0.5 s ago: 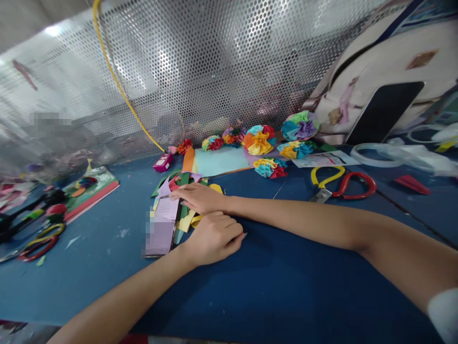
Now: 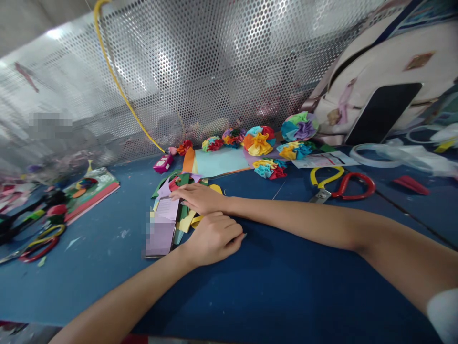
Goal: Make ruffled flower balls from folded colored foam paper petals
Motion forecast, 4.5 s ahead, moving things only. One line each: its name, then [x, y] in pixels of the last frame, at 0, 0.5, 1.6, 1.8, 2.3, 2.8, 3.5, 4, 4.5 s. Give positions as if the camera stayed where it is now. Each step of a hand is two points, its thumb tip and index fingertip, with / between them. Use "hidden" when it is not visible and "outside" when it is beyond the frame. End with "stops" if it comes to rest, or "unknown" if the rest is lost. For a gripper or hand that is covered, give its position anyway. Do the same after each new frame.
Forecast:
multicolored ruffled foam flower ball: [269, 169] [269, 169] [269, 169] [269, 169] [269, 169] [274, 170] [264, 197] [265, 195] [267, 194]
left hand: [244, 231]/[234, 242] [243, 232]/[234, 242] [245, 234]/[234, 244] [245, 234]/[234, 244] [244, 222]/[250, 225] [258, 196]/[255, 177] [275, 213]/[241, 171] [271, 212]/[252, 175] [269, 202]/[248, 171]
right hand: [182, 202]/[167, 199] [182, 204]/[167, 198] [180, 204]/[170, 209] [183, 200]/[170, 205] [259, 172]/[255, 146] [271, 180]/[267, 155] [272, 205]/[264, 177] [272, 212]/[268, 176] [274, 209]/[270, 178]

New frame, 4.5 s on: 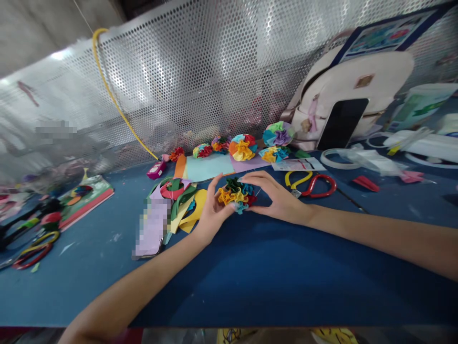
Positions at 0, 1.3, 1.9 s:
left hand: [237, 201]/[225, 176] [219, 192]/[232, 176] [252, 221]/[234, 177]

